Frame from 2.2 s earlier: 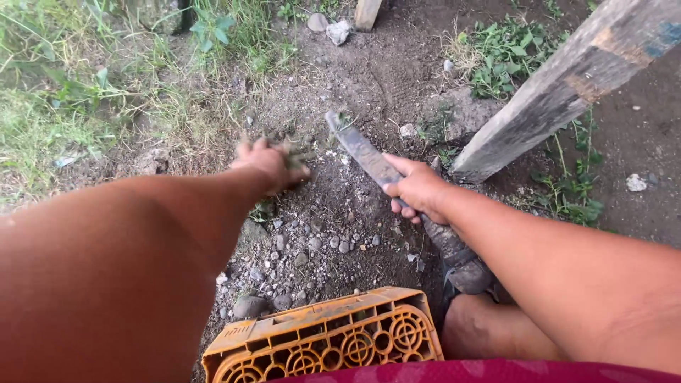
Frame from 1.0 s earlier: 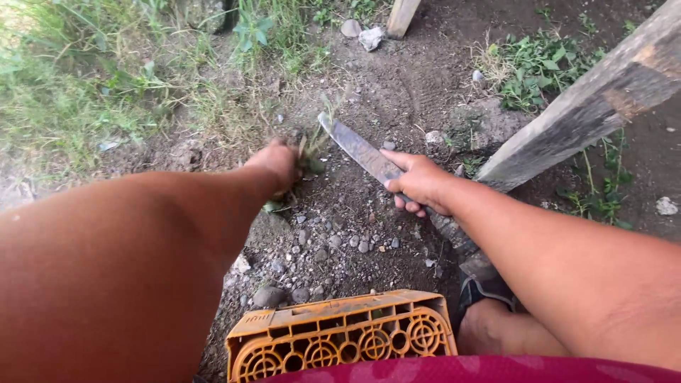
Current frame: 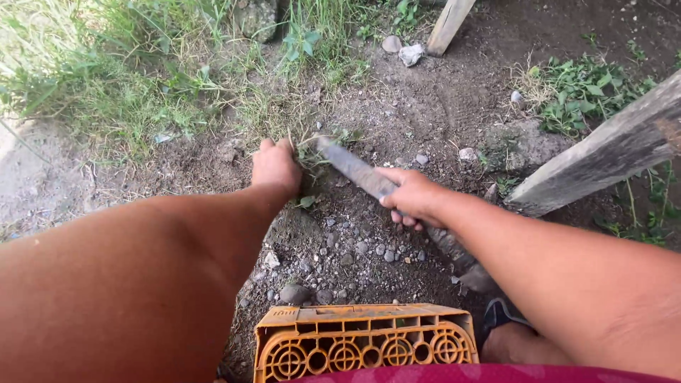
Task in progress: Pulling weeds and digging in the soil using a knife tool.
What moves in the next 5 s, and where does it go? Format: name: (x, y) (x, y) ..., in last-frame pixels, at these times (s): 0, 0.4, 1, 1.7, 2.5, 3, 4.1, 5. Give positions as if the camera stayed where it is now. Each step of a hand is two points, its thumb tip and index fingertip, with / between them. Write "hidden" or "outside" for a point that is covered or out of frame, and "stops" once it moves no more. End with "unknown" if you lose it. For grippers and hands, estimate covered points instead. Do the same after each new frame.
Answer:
large knife with wrapped handle: (394, 195) (393, 191) (410, 182) (448, 179) (453, 152) (413, 170) (349, 212) (367, 182)
clump of grassy weeds: (303, 165) (305, 191) (289, 174) (338, 162) hidden hidden hidden hidden
left hand: (292, 167)/(292, 157) (294, 218)/(304, 182) (293, 167)/(272, 152) (346, 148)/(341, 154) (348, 127)/(354, 131) (233, 114)/(249, 116) (265, 177)/(270, 153) (250, 156)/(255, 156)
right hand: (384, 210)/(370, 177) (385, 201)/(380, 166) (402, 191)/(402, 152) (433, 175)/(441, 138) (440, 146)/(441, 104) (399, 166)/(401, 129) (345, 215)/(338, 179) (352, 185)/(361, 151)

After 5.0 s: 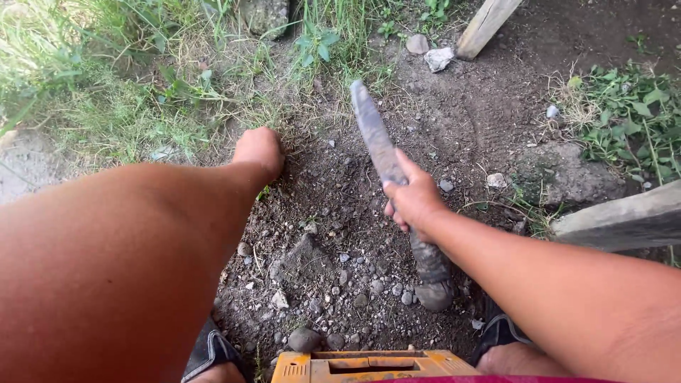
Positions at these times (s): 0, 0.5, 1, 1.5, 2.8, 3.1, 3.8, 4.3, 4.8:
large knife with wrapped handle: (399, 186) (374, 212) (372, 219) (376, 210) (375, 198) (393, 158) (375, 175) (374, 151) (370, 183)
bunch of grass and leafy weeds with roots: (266, 122) (246, 132) (274, 138) (287, 131) (276, 131) (264, 142) (276, 138) (272, 137) (254, 149)
left hand: (275, 153)/(279, 153) (234, 139)/(237, 136) (257, 145)/(264, 138) (276, 124)/(279, 120) (280, 105)/(275, 101) (256, 111)/(251, 109) (301, 117)/(290, 83) (278, 115)/(273, 114) (251, 123)/(244, 132)
right hand: (383, 189)/(394, 153) (373, 202)/(376, 164) (363, 226)/(353, 187) (371, 211)/(364, 173) (371, 189)/(371, 154) (377, 164)/(387, 131) (364, 182)/(359, 148) (368, 152)/(376, 117) (361, 182)/(355, 148)

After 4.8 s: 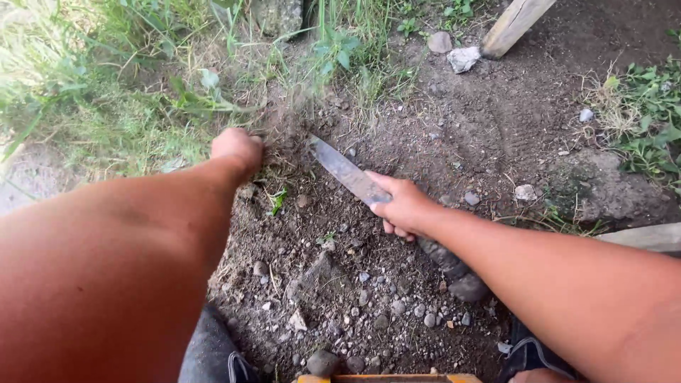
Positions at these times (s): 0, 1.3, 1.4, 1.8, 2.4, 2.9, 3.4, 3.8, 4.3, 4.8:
large knife with wrapped handle: (385, 202) (397, 212) (400, 195) (407, 176) (376, 212) (387, 169) (372, 200) (385, 185) (383, 176) (393, 178)
bunch of grass and leafy weeds with roots: (264, 165) (268, 172) (263, 173) (281, 177) (282, 180) (268, 181) (270, 178) (264, 184) (274, 189) (255, 193)
left hand: (260, 139)/(254, 147) (254, 153)/(253, 137) (250, 154)/(251, 141) (264, 151)/(268, 148) (280, 136)/(275, 128) (262, 155)/(260, 157) (254, 173)/(257, 166) (257, 154)/(242, 129) (270, 164)/(262, 166) (250, 166)/(250, 165)
right hand: (376, 202)/(369, 165) (385, 217)/(371, 178) (391, 202)/(383, 163) (394, 173)/(410, 134) (364, 220)/(357, 178) (370, 175)/(376, 136) (365, 193)/(361, 152) (374, 190)/(379, 149) (370, 182)/(370, 140) (377, 185)/(382, 142)

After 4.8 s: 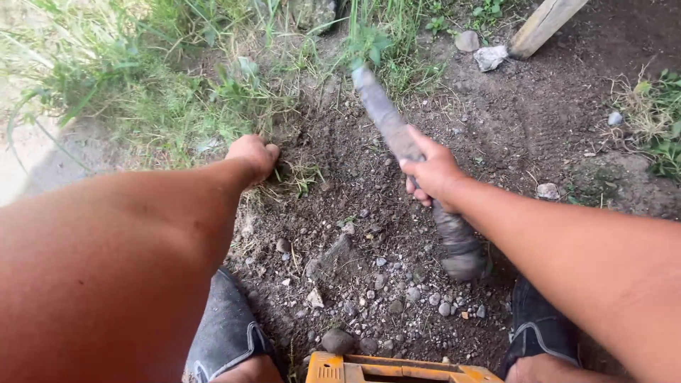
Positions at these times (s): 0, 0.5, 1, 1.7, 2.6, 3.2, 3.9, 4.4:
large knife with wrapped handle: (415, 165) (424, 178) (429, 181) (410, 169) (398, 164) (402, 163) (387, 214) (429, 184)
bunch of grass and leafy weeds with roots: (279, 176) (281, 175) (288, 184) (286, 183) (281, 145) (285, 169) (235, 148) (262, 184)
left hand: (276, 149)/(275, 149) (279, 131)/(275, 130) (294, 159)/(288, 140) (291, 148)/(284, 145) (289, 113)/(282, 118) (341, 170)/(333, 176) (271, 141)/(263, 138) (340, 200)/(310, 182)
right hand: (399, 170)/(405, 130) (407, 188)/(400, 149) (410, 194)/(409, 152) (396, 179)/(404, 137) (386, 171)/(386, 130) (391, 165)/(396, 124) (380, 217)/(368, 177) (415, 188)/(420, 145)

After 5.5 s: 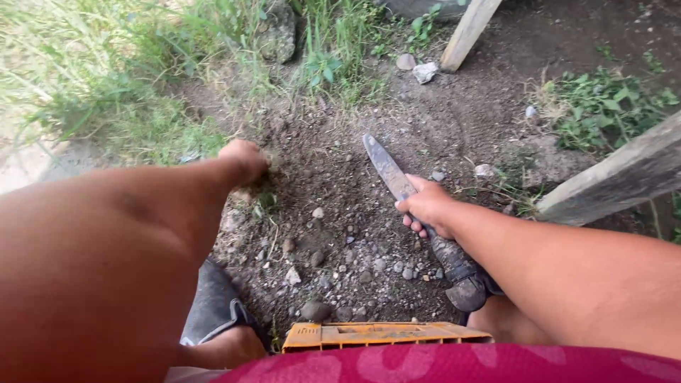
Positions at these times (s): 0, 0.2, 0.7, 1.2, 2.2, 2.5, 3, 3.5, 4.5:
large knife with wrapped handle: (415, 206) (412, 207) (408, 208) (412, 211) (419, 185) (429, 178) (438, 167) (464, 101) (360, 170)
bunch of grass and leafy weeds with roots: (259, 181) (271, 172) (292, 166) (293, 182) (305, 181) (315, 188) (344, 167) (438, 156) hidden
left hand: (270, 164)/(267, 167) (300, 171)/(303, 172) (322, 206)/(321, 200) (309, 171)/(299, 175) (314, 175)/(315, 154) (339, 188)/(315, 167) (346, 167)/(350, 166) (446, 129)/(442, 119) (290, 155)/(291, 154)
right hand: (398, 208)/(399, 180) (397, 209)/(399, 179) (395, 211)/(400, 182) (397, 213)/(402, 185) (406, 180)/(405, 171) (415, 167)/(415, 162) (423, 161)/(424, 154) (450, 81)/(448, 77) (348, 170)/(342, 138)

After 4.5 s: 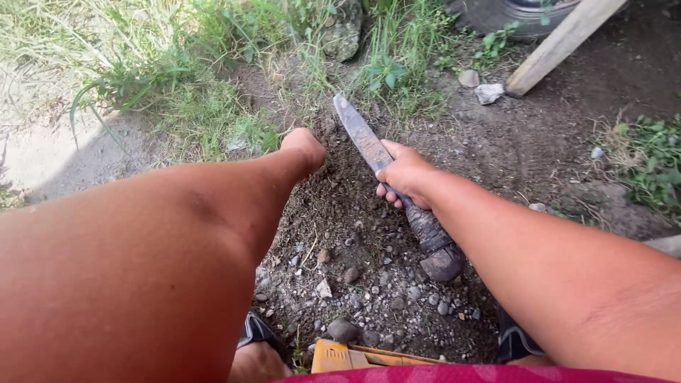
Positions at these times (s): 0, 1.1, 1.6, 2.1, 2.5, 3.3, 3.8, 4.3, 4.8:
large knife with wrapped handle: (392, 176) (376, 167) (376, 178) (389, 170) (374, 178) (367, 170) (368, 167) (353, 188) (359, 191)
small broad-leaved weed: hidden (298, 93) (262, 123) (304, 152) (300, 147) (289, 123) (256, 158) stops
left hand: (318, 151)/(319, 150) (283, 137)/(284, 126) (289, 145)/(279, 150) (316, 149)/(312, 146) (296, 130)/(306, 114) (271, 127)/(271, 123) (256, 150)/(259, 142) (271, 152)/(281, 125) (262, 146)/(258, 147)
right hand: (380, 175)/(376, 141) (367, 171)/(367, 136) (369, 176)/(370, 140) (379, 175)/(379, 140) (365, 182)/(360, 150) (362, 173)/(361, 144) (356, 173)/(357, 137) (345, 192)/(337, 158) (352, 183)/(348, 148)

